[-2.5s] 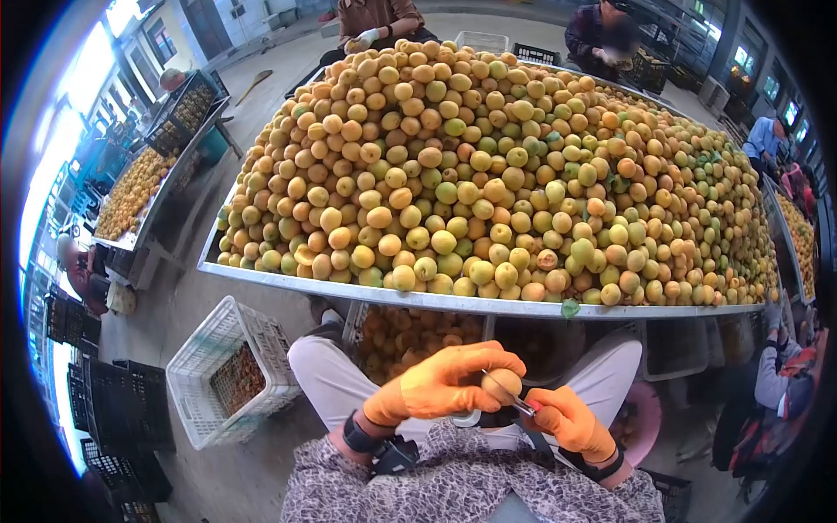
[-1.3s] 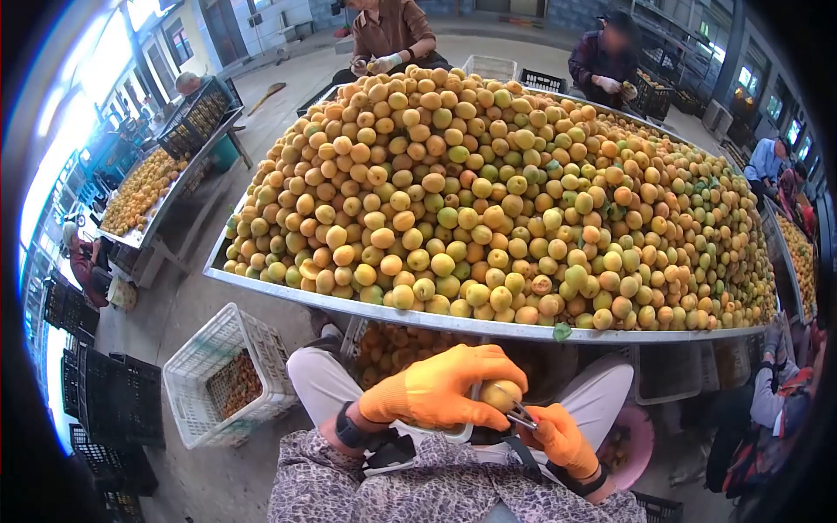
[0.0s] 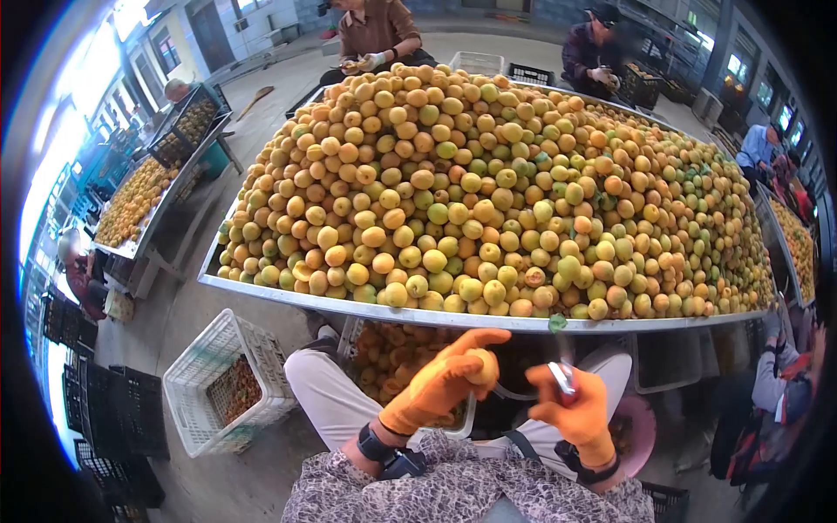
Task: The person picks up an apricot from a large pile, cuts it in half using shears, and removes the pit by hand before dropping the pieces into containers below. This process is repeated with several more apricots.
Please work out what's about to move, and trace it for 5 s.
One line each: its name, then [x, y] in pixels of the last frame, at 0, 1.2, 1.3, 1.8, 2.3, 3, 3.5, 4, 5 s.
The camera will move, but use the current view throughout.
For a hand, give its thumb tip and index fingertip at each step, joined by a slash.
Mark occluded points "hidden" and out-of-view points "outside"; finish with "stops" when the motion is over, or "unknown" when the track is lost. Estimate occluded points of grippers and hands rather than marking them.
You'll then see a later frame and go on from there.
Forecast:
red-handled curved cutting tool: [562, 380] [513, 353] [526, 331] [479, 351] [435, 385] [460, 375] [442, 398] [500, 348] [444, 393]
yellow-orange apricot: [480, 366] [497, 366] [502, 363] [406, 378] [422, 382] [442, 388] [439, 389] [437, 390] hidden
left hand: [479, 360]/[505, 341] [500, 370]/[499, 351] [478, 350]/[493, 339] [386, 347]/[421, 370] [425, 358]/[454, 366] [428, 357]/[454, 369] [423, 349]/[460, 388] [418, 349]/[451, 382] [425, 362]/[441, 367]
right hand: [526, 417]/[532, 386] [492, 380]/[493, 360] [519, 354]/[494, 347] [454, 382]/[466, 339] [439, 405]/[439, 369] [441, 410]/[453, 374] [449, 414]/[443, 385] [488, 373]/[491, 365] [458, 401]/[462, 388]

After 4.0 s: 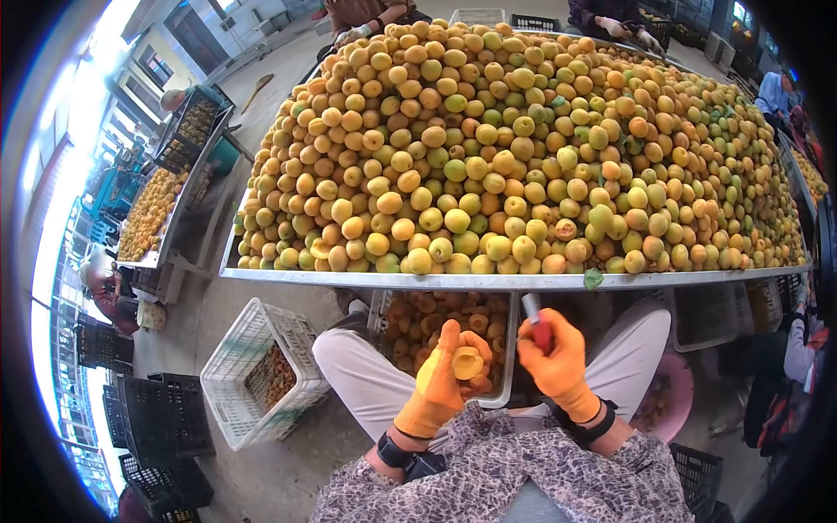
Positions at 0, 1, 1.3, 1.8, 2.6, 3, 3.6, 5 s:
red-handled curved cutting tool: [534, 312] [475, 366] [571, 314] [626, 311] [619, 304] [542, 351] [545, 361] [526, 372]
yellow-orange apricot: [553, 265] [553, 265] [553, 265] [553, 265] [555, 255] [510, 312] [506, 348] [483, 340]
left hand: [444, 320]/[482, 354] [451, 334]/[470, 337] [434, 277]/[433, 256] [559, 250]/[568, 239] [547, 257]/[560, 233] [502, 324]/[517, 284] [496, 363]/[518, 319] [475, 359]/[493, 305]
right hand: [522, 341]/[524, 332] [490, 374]/[494, 360] [557, 339]/[559, 326] [613, 331]/[611, 326] [618, 323]/[604, 325] [561, 363]/[537, 377] [567, 378]/[535, 395] [545, 380]/[532, 404]

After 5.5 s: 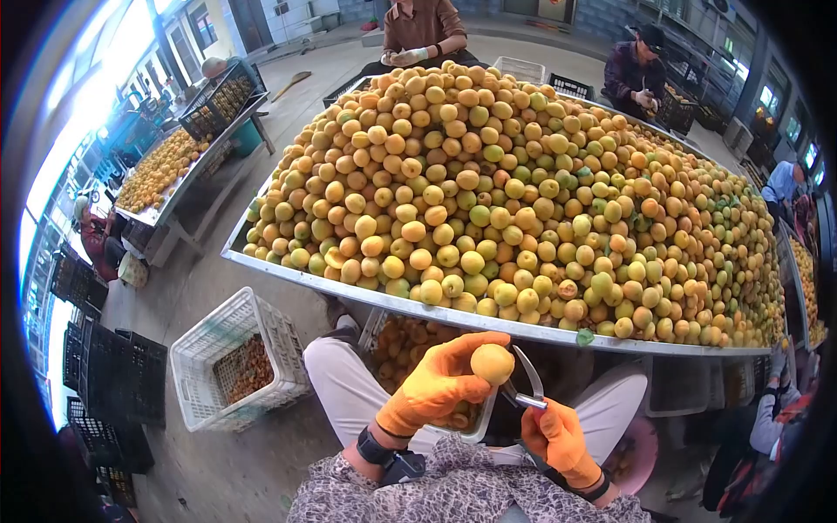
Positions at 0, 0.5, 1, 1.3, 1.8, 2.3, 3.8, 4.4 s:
red-handled curved cutting tool: [532, 401] [518, 406] [522, 409] [525, 422] [534, 436] [537, 440] [539, 439] [561, 404]
yellow-orange apricot: [492, 363] [498, 369] [505, 378] [506, 394] [519, 411] [523, 421] [529, 414] [478, 353]
left hand: [490, 390]/[503, 339] [493, 388]/[502, 341] [499, 401]/[506, 350] [502, 419]/[511, 370] [509, 442]/[530, 387] [510, 448]/[541, 393] [529, 449]/[550, 390] [491, 374]/[494, 336]
right hand: [549, 413]/[526, 428] [536, 415]/[511, 433] [539, 420]/[515, 436] [535, 435]/[519, 439] [535, 437]/[518, 426] [536, 437]/[511, 409] [539, 435]/[516, 417] [556, 420]/[550, 426]

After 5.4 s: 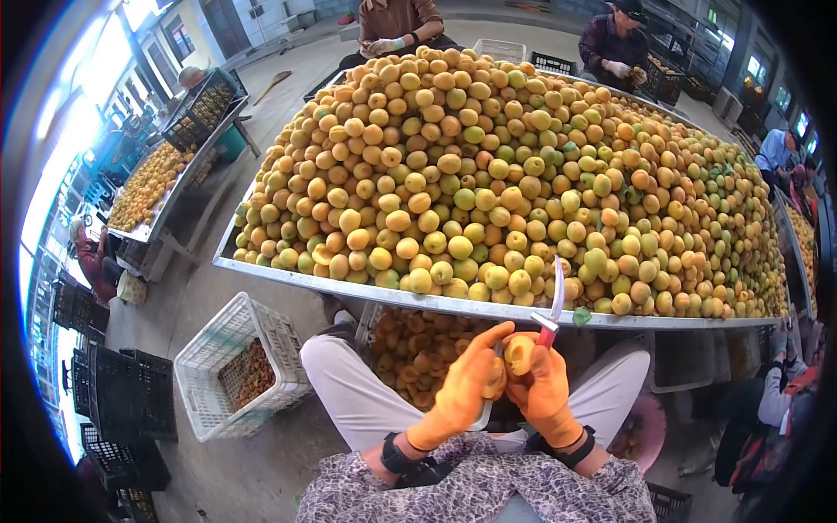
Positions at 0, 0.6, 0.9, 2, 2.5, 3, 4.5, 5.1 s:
red-handled curved cutting tool: [548, 324] [532, 330] [538, 349] [609, 330] [449, 377] [544, 349] [577, 344] [547, 329]
yellow-orange apricot: [515, 357] [420, 391] [514, 370] [476, 367] [464, 371] [453, 374] hidden hidden
left hand: [489, 350]/[507, 334] [419, 362]/[443, 379] [510, 365]/[513, 364] [468, 320]/[496, 362] [419, 328]/[458, 366] [446, 341]/[461, 357] [498, 238]/[504, 230] [492, 314]/[492, 267]
right hand: [541, 350]/[510, 347] [539, 353]/[499, 337] [515, 383]/[512, 351] [574, 359]/[581, 329] [457, 397]/[455, 363] [547, 366]/[548, 351] [566, 364]/[568, 358] [560, 344]/[540, 352]

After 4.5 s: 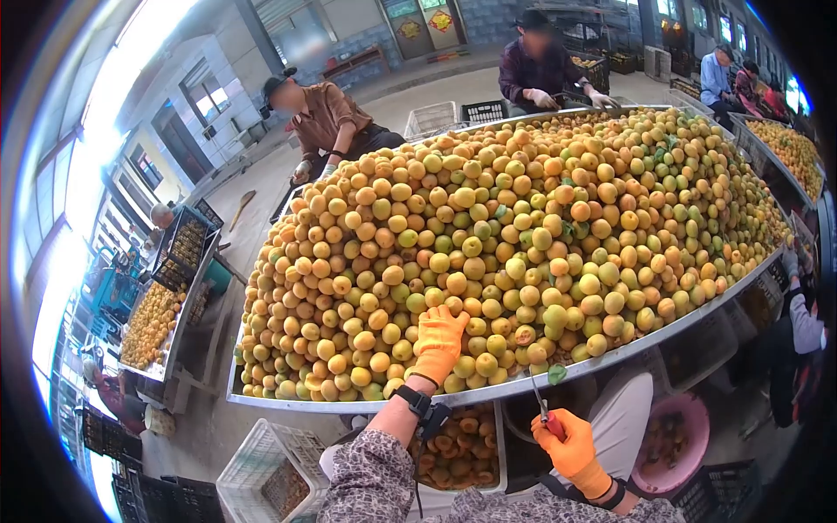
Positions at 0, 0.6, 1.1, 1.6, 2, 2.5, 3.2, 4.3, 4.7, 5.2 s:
red-handled curved cutting tool: [544, 411] [486, 423] [440, 468] [445, 478] [459, 461] [478, 464] [465, 484] [466, 488] [477, 500] [491, 495]
yellow apricot: hidden [432, 400] [422, 465] [426, 473] [428, 459] [416, 450] [426, 468] [426, 472] [427, 494] [445, 491]
left hand: [455, 329]/[459, 320] [436, 420]/[431, 378] [420, 471]/[441, 442] [415, 460]/[427, 470] [413, 459]/[433, 434] [417, 467]/[421, 428] [415, 482]/[420, 428] [422, 490]/[408, 443] [445, 520]/[412, 460] [455, 515]/[450, 466]
right hand: [536, 432]/[539, 426] [496, 435]/[489, 440] [453, 479]/[453, 488] [446, 490]/[455, 488] [463, 474]/[462, 478] [489, 478]/[491, 486] [472, 499]/[479, 502] [461, 502]/[460, 491] [475, 511]/[462, 497] [488, 501]/[480, 489]

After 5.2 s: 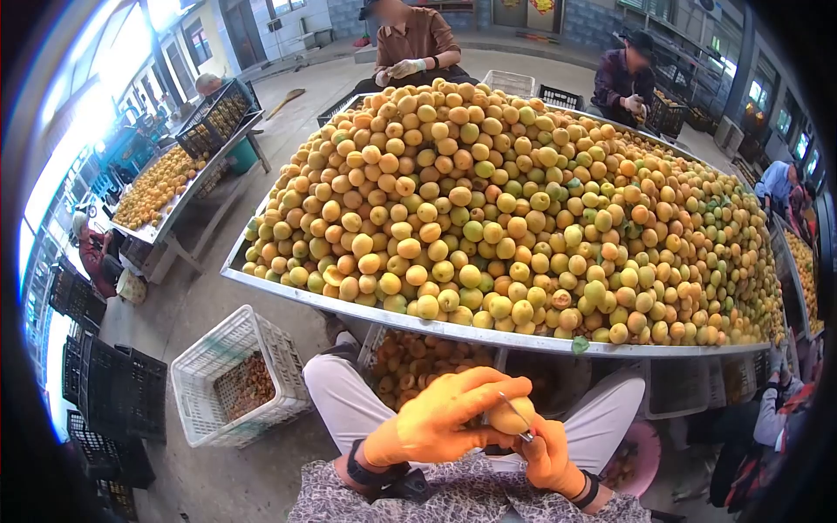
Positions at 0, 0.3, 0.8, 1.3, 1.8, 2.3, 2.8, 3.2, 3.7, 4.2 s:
red-handled curved cutting tool: [527, 435] [535, 437] [541, 433] [539, 427] [572, 402] [502, 399] [541, 353] [527, 354] [532, 370] [555, 386]
yellow apricot: [510, 413] [518, 415] [521, 407] [521, 404] [490, 377] [496, 408] [519, 382] [511, 388] [510, 394] [541, 397]
left hand: [508, 446]/[528, 383] [515, 451]/[540, 388] [514, 446]/[537, 382] [526, 435]/[533, 376] [496, 396]/[503, 359] [518, 412]/[519, 373] [452, 363]/[480, 368] [402, 353]/[445, 379] [486, 398]/[490, 387] [529, 394]/[530, 391]
right hand: [532, 439]/[508, 429] [538, 440]/[523, 431] [543, 433]/[522, 423] [536, 429]/[525, 431] [536, 424]/[547, 411] [488, 422]/[496, 379] [554, 372]/[499, 379] [535, 388]/[494, 368] [515, 407]/[494, 374] [534, 413]/[532, 376]

